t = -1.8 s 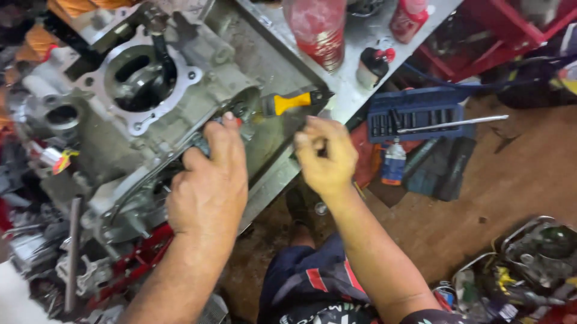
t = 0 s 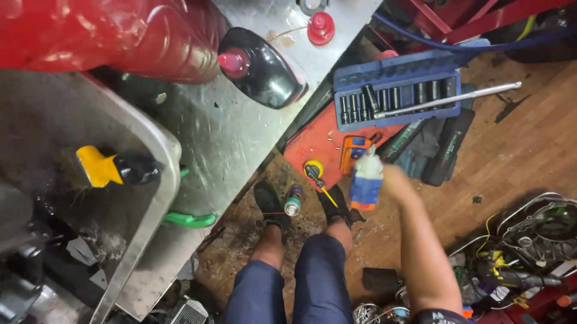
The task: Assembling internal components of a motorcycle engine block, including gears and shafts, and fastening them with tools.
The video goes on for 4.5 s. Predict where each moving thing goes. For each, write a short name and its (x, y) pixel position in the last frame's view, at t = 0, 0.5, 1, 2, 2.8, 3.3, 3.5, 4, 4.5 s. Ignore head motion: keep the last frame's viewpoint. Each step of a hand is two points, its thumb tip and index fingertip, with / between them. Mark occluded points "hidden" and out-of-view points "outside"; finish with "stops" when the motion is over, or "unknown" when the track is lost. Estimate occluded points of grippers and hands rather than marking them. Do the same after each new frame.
blue and orange impact wrench: (366, 180) (359, 179) (359, 179) (359, 179) (359, 179) (350, 169) (365, 182) outside outside
long chrome breaker bar: (448, 100) (444, 103) outside outside (417, 82) (414, 96) stops
deep dark steel socket: (371, 99) (377, 109) (381, 323) outside (255, 311) (280, 245) (264, 267) outside outside
right hand: (369, 173)/(372, 169) (394, 124)/(400, 116) (411, 323)/(411, 305) outside (366, 107)/(361, 100) (353, 166)/(350, 151) (380, 173)/(368, 159) outside outside/(299, 300)

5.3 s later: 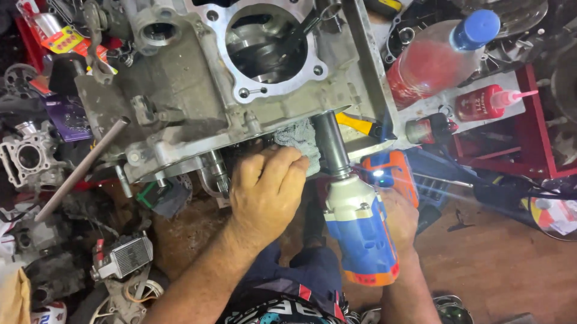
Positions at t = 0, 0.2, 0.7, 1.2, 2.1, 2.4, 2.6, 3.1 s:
blue and orange impact wrench: (359, 229) (361, 231) (360, 231) (360, 234) (356, 234) (353, 239) (356, 242) (355, 228)
left hand: (303, 155)/(299, 164) (304, 155)/(297, 168) (303, 153)/(311, 147) (297, 151)/(317, 128) (288, 158)/(299, 148) (289, 156)/(296, 157) stops
right hand: (346, 225)/(340, 214) (339, 215)/(332, 203) (356, 206)/(343, 189) (389, 198)/(375, 179) (374, 203)/(361, 187) (385, 212)/(370, 192) (385, 210)/(370, 191) (401, 218)/(394, 192)

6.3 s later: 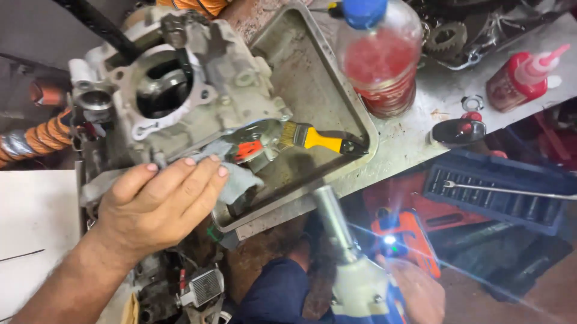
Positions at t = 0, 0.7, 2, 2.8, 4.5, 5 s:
blue and orange impact wrench: (368, 295) (330, 266) (340, 259) (343, 260) hidden outside
deep dark steel socket: (334, 221) (289, 162) (294, 156) (294, 156) hidden (545, 273)
grey cloth rag: (221, 176) (217, 174) (215, 177) (218, 178) (138, 311) (263, 309)
left hand: (219, 175)/(222, 171) (207, 171)/(237, 147) (212, 175)/(231, 151) (219, 169)/(231, 154) (147, 257)/(156, 234) (270, 308)/(267, 287)
right hand: (364, 274)/(361, 256) (352, 222)/(346, 206) (348, 213)/(351, 200) (348, 213)/(351, 196) unknown

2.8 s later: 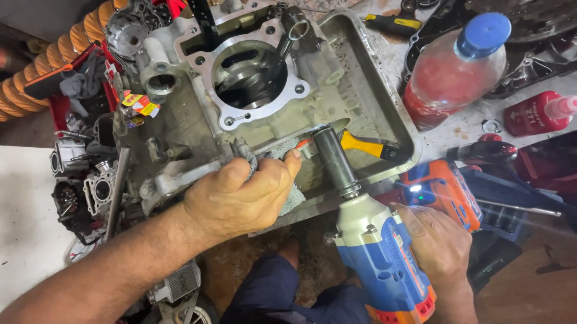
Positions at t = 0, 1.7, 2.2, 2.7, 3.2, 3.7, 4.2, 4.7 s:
blue and orange impact wrench: (382, 259) hidden outside (407, 253) (388, 245) stops
deep dark steel socket: (336, 161) hidden (509, 273) (407, 204) (388, 205) (385, 214) hidden hidden
grey cloth rag: (281, 178) (246, 306) (280, 303) (257, 307) (262, 301) (221, 304) (171, 225) (182, 210)
crankshaft with steel gear: (269, 166) (269, 166) (269, 166) (269, 166) (269, 166) (269, 166) (315, 154) (325, 169)
left hand: (284, 170)/(296, 157) (252, 255)/(255, 232) (287, 303)/(283, 283) (266, 314)/(252, 298) (267, 304)/(257, 293) (217, 291)/(210, 278) (167, 226)/(141, 212) (171, 210)/(164, 205)

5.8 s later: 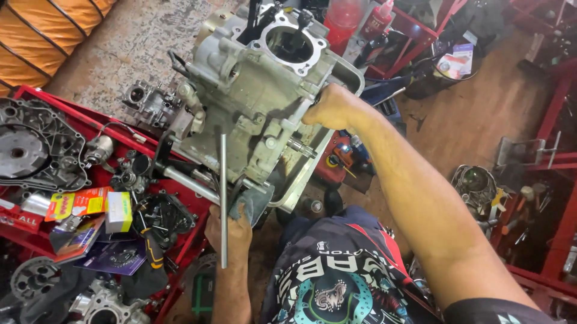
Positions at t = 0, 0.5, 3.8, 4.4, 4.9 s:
grey cloth rag: (252, 202) (250, 203) (293, 143) (290, 131) (289, 132)
left hand: (238, 202)/(222, 205) (237, 204)/(228, 220) (300, 136)/(276, 131) (303, 123)/(276, 115) (292, 124)/(278, 114)
right hand: (307, 123)/(323, 119) (311, 122)/(321, 107) outside unknown

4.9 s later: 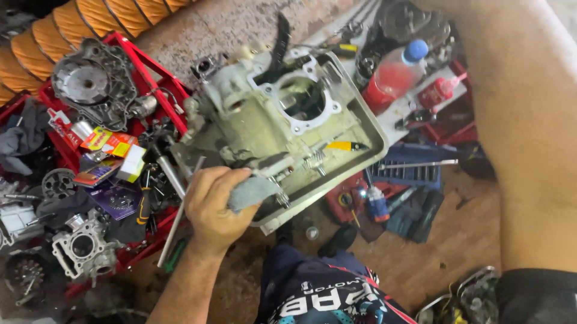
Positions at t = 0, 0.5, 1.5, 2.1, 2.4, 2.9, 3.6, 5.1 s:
grey cloth rag: (252, 192) (246, 190) (256, 194) (180, 256) (159, 81) (249, 44) (253, 40) (252, 39)
left hand: (261, 183)/(249, 172) (274, 199)/(241, 170) (260, 189)/(246, 176) (153, 230)/(168, 204) (168, 64)/(156, 51) (261, 51)/(263, 66) (264, 63)/(263, 79) (269, 56)/(259, 75)
right hand: (337, 64)/(339, 26) (317, 177)/(343, 150) (293, 164)/(318, 162) (300, 170)/(315, 166) (298, 170)/(321, 171) (288, 165)/(319, 167) (289, 167)/(315, 168) (293, 160)/(315, 166)

